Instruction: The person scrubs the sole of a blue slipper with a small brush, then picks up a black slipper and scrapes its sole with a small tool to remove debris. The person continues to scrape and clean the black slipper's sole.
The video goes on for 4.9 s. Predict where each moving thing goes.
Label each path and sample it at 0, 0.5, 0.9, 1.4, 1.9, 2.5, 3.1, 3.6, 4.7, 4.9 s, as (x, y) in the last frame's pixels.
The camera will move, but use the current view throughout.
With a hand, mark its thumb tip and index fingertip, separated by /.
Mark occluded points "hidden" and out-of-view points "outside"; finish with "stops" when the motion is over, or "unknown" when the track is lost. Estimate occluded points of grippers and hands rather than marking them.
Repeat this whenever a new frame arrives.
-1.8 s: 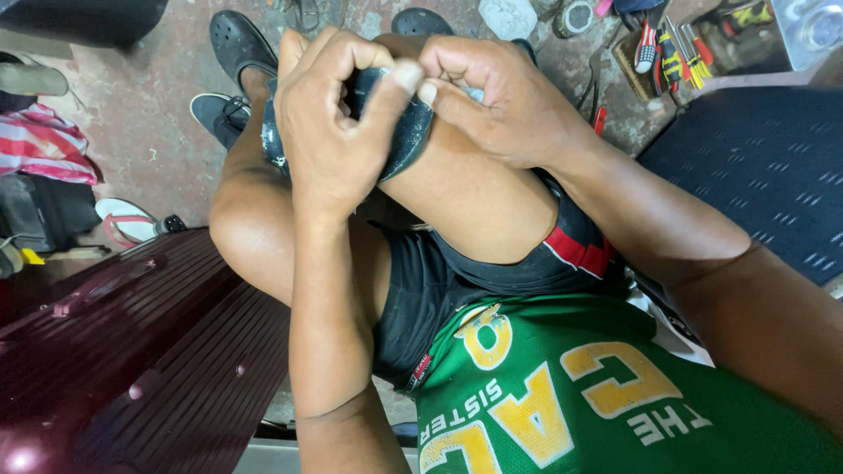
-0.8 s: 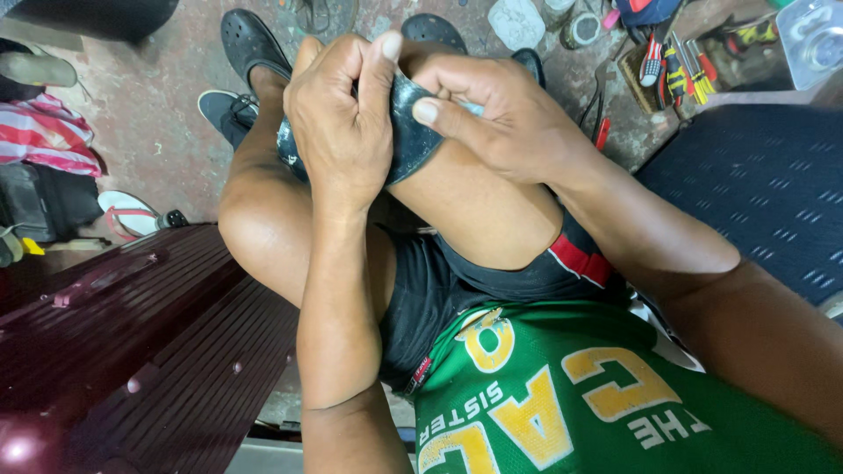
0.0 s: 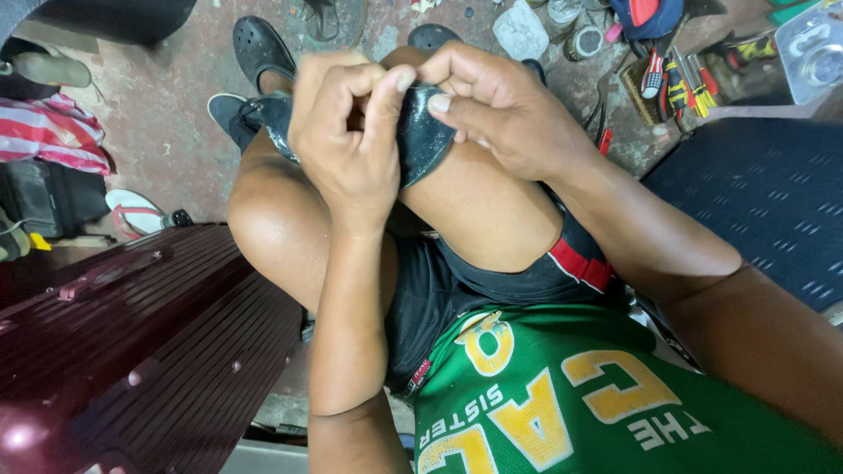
black slipper sole: (356, 129) (344, 121) (351, 129) (314, 134) (300, 136) (293, 133) (303, 139) (293, 133) (312, 151) (311, 145)
left hand: (410, 68)/(390, 80) (417, 98)/(383, 124) (414, 105)/(370, 125) (410, 139)/(374, 156) (410, 149)/(385, 160) (407, 150)/(391, 151) (393, 169)/(376, 177) (397, 152)/(361, 156) (390, 183)/(375, 191) (393, 177)/(374, 185)
right hand: (431, 104)/(416, 90) (440, 106)/(419, 92) (440, 106)/(426, 104) (443, 155)/(424, 138) (430, 143)/(425, 140) (427, 144)/(430, 137) (410, 175)/(406, 176) (412, 160)/(408, 163) (420, 181)/(409, 172) (421, 175)/(414, 169)

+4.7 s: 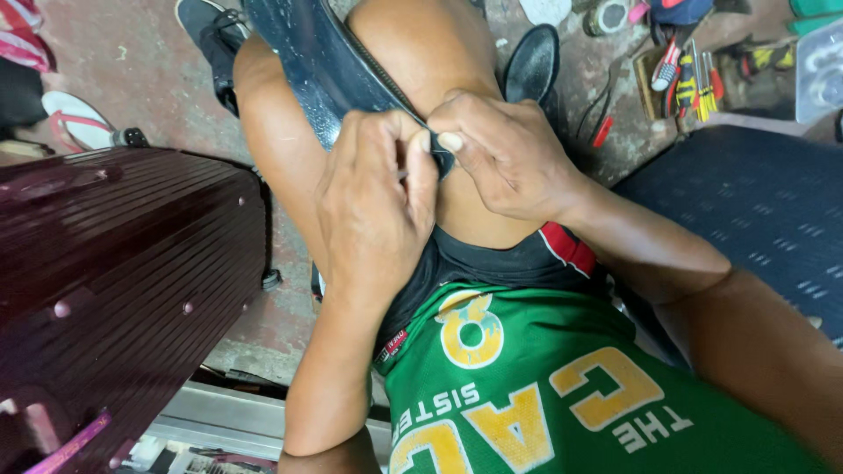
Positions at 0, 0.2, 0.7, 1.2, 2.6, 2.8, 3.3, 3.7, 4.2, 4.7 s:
black slipper sole: (336, 76) (335, 69) (338, 74) (342, 99) (335, 104) (340, 98) (358, 80) (333, 94) (340, 94) (344, 96)
left hand: (420, 128)/(403, 134) (422, 122)/(401, 127) (442, 143)/(387, 112) (440, 119)/(408, 90) (430, 97)/(393, 84) (404, 81)/(396, 79) (372, 88)/(341, 85) (405, 143)/(378, 136) (407, 144)/(384, 144) (412, 148)/(366, 147)
right hand: (449, 133)/(439, 120) (452, 126)/(445, 118) (457, 131)/(450, 128) (462, 109)/(459, 114) (439, 107)/(445, 117) (441, 108)/(445, 113) (447, 110)/(442, 117) (431, 141)/(426, 132) (431, 155)/(431, 141) (439, 155)/(440, 143)

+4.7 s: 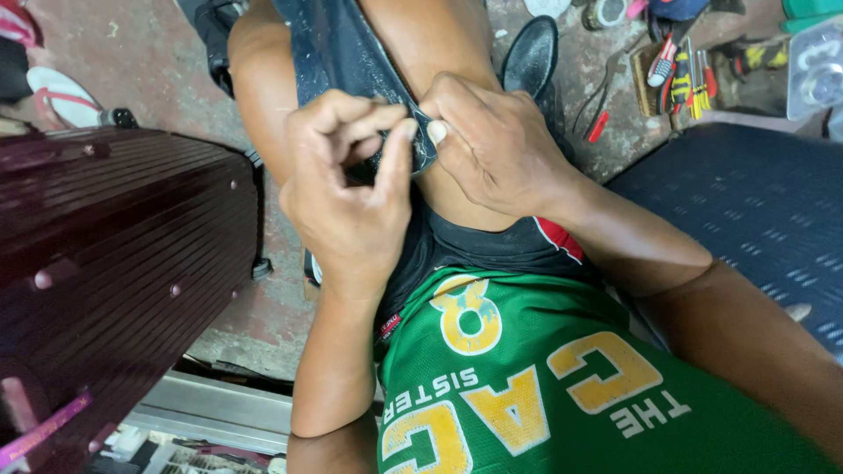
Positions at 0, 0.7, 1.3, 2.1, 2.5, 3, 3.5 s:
black slipper sole: (345, 59) (336, 64) (324, 63) (315, 68) (313, 70) (327, 66) (333, 60)
left hand: (409, 116)/(365, 109) (396, 105)/(375, 108) (397, 105)/(375, 118) (399, 97)/(372, 126) (391, 111)/(373, 125) (390, 91)/(369, 87) (405, 99)/(377, 100)
right hand: (435, 128)/(436, 116) (428, 126)/(425, 107) (434, 97)/(433, 85) (411, 81)/(431, 90) (420, 93)/(426, 88) stops

